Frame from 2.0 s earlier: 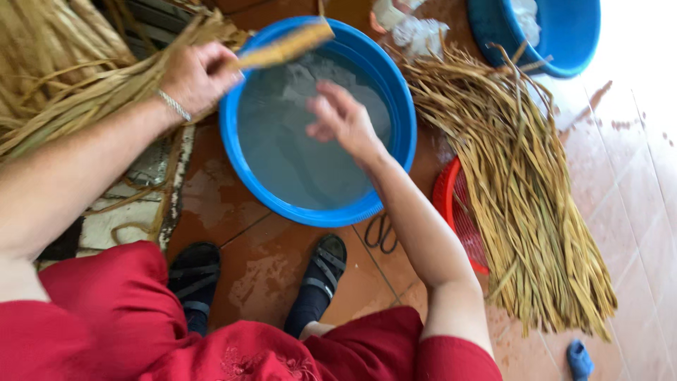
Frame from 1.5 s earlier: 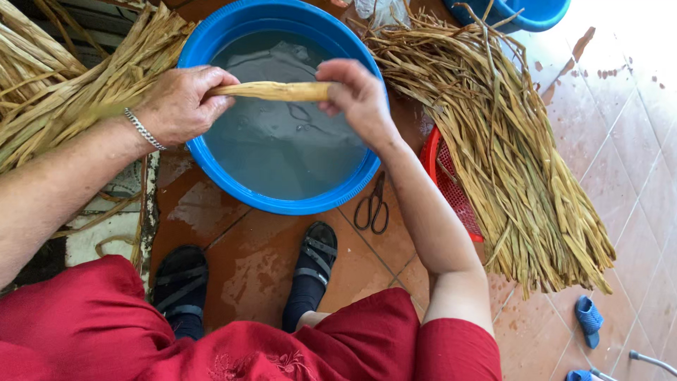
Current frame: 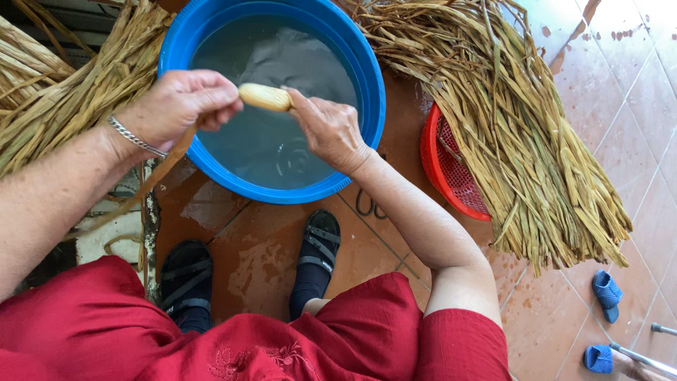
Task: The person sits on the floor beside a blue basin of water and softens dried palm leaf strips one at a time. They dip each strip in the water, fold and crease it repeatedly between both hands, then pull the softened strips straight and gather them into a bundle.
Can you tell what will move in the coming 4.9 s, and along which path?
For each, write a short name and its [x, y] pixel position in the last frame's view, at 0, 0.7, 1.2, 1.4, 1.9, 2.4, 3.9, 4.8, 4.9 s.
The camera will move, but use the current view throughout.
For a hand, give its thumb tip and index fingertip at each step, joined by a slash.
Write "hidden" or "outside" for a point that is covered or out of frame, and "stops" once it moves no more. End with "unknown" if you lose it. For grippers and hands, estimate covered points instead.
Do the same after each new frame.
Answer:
dried palm leaf strip: [241, 97] [261, 125] [270, 121] [272, 121] [260, 100] [246, 100] [259, 124] [245, 130] [245, 135]
left hand: [233, 98]/[239, 110] [266, 142]/[256, 120] [265, 130]/[275, 99] [266, 126]/[272, 107] [259, 93]/[256, 89] [212, 102]/[215, 94] [239, 124]/[242, 134] [240, 136]/[241, 122] [242, 141]/[246, 127]
right hand: [292, 116]/[291, 92] [285, 120]/[284, 114] [281, 114]/[280, 111] [278, 117]/[277, 114] [266, 121]/[274, 126] [324, 107]/[325, 83] [285, 126]/[286, 129] [266, 143]/[264, 138] [265, 144]/[264, 139]

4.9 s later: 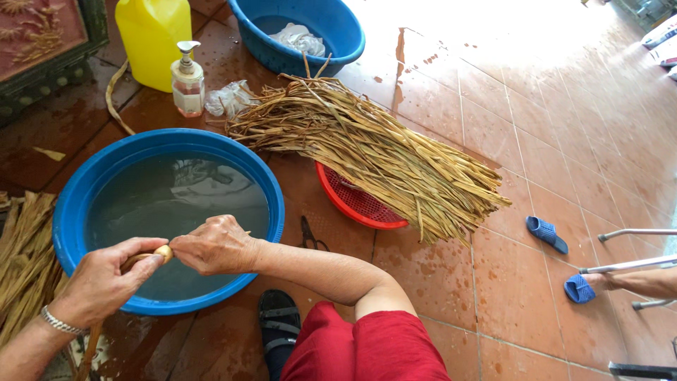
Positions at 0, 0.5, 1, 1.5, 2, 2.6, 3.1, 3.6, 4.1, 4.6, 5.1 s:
dried palm leaf strip: [161, 254] [156, 251] [147, 244] [137, 234] [159, 249] [151, 244] [153, 255] [163, 235] [162, 224] [159, 222] [186, 212]
left hand: [161, 261]/[163, 248] [159, 247]/[159, 247] [138, 242]/[146, 229] [102, 245]/[98, 241] [152, 262]/[150, 261] [128, 258]/[132, 254] [152, 261]/[154, 253] [156, 252]/[149, 253] [149, 241]/[147, 242] [163, 224]/[171, 226] [187, 221]/[192, 240]
right hand: [179, 252]/[177, 248] [173, 253]/[181, 253] [178, 251]/[171, 238] [187, 228]/[201, 227] [178, 254]/[171, 239] [172, 240]/[168, 232] [165, 247]/[164, 242] [173, 217]/[180, 221] [190, 188]/[193, 196] [170, 202]/[149, 206] [197, 176]/[177, 196]

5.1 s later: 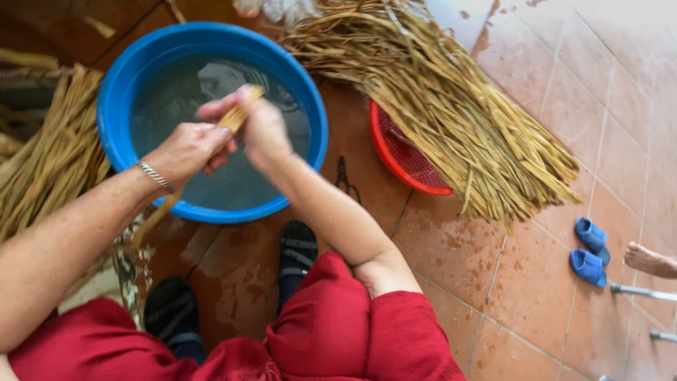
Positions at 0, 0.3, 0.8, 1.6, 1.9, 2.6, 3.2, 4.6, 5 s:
dried palm leaf strip: [227, 125] [249, 135] [249, 157] [259, 133] [255, 158] [234, 182] [211, 164] [193, 118] [228, 121]
dried palm leaf strip: hidden hidden hidden hidden hidden hidden [153, 105] [256, 142] [264, 158]
left hand: [227, 134]/[230, 155] [236, 148]/[238, 167] [222, 173]/[224, 192] [131, 178]/[134, 182] [184, 160]/[191, 139] unknown
right hand: [244, 86]/[221, 105] [299, 60]/[289, 73] [340, 64]/[342, 77] [397, 66]/[387, 63] [287, 112]/[281, 116] [268, 127]/[269, 135] [241, 97]/[229, 101] [342, 68]/[332, 69] [396, 87]/[389, 83]

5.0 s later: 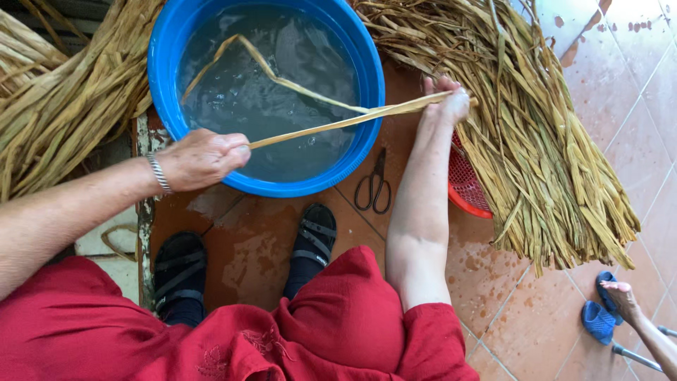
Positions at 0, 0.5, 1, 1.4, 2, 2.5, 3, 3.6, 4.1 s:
dried palm leaf strip: [277, 79] [283, 57] [295, 48] [295, 34] [290, 35] [294, 33] [299, 38] [293, 61] [327, 68]
dried palm leaf strip: [307, 131] [275, 73] [280, 69] [268, 66] [231, 36] [253, 40] [250, 47] [270, 60] hidden
dried palm leaf strip: hidden hidden hidden [110, 52] [211, 98] [281, 69] [303, 76] [299, 123] [306, 121]
dried palm leaf strip: hidden hidden hidden hidden [200, 85] [165, 77] stops
left hand: [242, 156]/[234, 157] [217, 126]/[215, 121] [110, 74]/[107, 69] [109, 68]/[105, 64] [189, 97]/[182, 86] [285, 75]/[284, 79] [302, 84]/[303, 102] [282, 135]/[275, 143] [206, 135]/[207, 142]
right hand: [465, 87]/[459, 81] [370, 59]/[370, 50] [293, 135]/[282, 128] [285, 105]/[282, 108] [271, 65]/[262, 58] [296, 65]/[296, 58] [325, 52]/[306, 56] [441, 56]/[431, 53] [505, 98]/[492, 89]

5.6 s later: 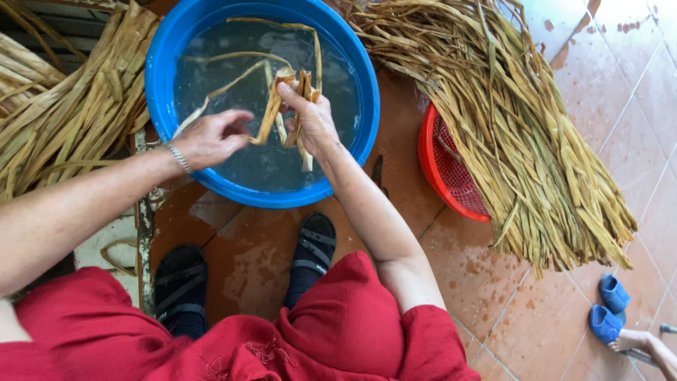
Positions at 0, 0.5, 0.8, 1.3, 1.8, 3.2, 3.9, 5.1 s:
dried palm leaf strip: [315, 64] [308, 68] [308, 57] [314, 80] [342, 90] [341, 69] [324, 62] [314, 82]
dried palm leaf strip: [249, 55] [246, 49] [252, 44] [267, 43] hidden hidden hidden hidden
dried palm leaf strip: [264, 127] [242, 85] [273, 87] [290, 114] [285, 135] [238, 111] [218, 70] [208, 49]
dried palm leaf strip: hidden hidden hidden hidden hidden hidden [96, 41] [234, 162]
left hand: [247, 143]/[253, 120] [271, 97]/[276, 109] [276, 89]/[279, 107] [273, 122]/[272, 139] [215, 158]/[205, 166] unknown
right hand: [283, 88]/[281, 86] [278, 81]/[260, 77] [286, 65]/[269, 69] [378, 45]/[364, 47] [458, 93]/[447, 87] [293, 140]/[292, 137] [289, 91]/[282, 96] [295, 82]/[269, 83]

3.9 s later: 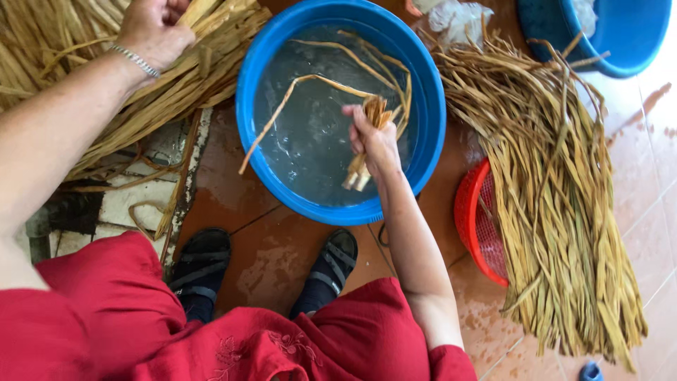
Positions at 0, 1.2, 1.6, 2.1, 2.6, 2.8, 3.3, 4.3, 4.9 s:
dried palm leaf strip: [397, 95] [385, 113] [376, 99] [392, 125] [403, 123] [409, 119] [398, 117] [403, 102] [396, 104]
dried palm leaf strip: [301, 78] [300, 57] [294, 44] hidden hidden hidden hidden hidden hidden
dried palm leaf strip: [193, 16] [287, 166] [348, 135] [331, 155] [333, 163] [335, 158] [331, 132] [345, 98] [359, 79]
left hand: [198, 32]/[195, 10] [349, 123]/[340, 143] [346, 138]/[342, 156] [307, 164]/[297, 179] [258, 166]/[239, 182] [218, 155]/[200, 168] [274, 111]/[273, 107] [206, 68]/[210, 35] [246, 54]/[248, 50]
right hand: [355, 112]/[346, 114] [368, 109]/[343, 102] [412, 96]/[401, 97] [483, 136]/[477, 133] [510, 165]/[506, 161] [517, 173]/[510, 166] [428, 126]/[437, 114] [341, 155]/[337, 146] [353, 119]/[352, 109]

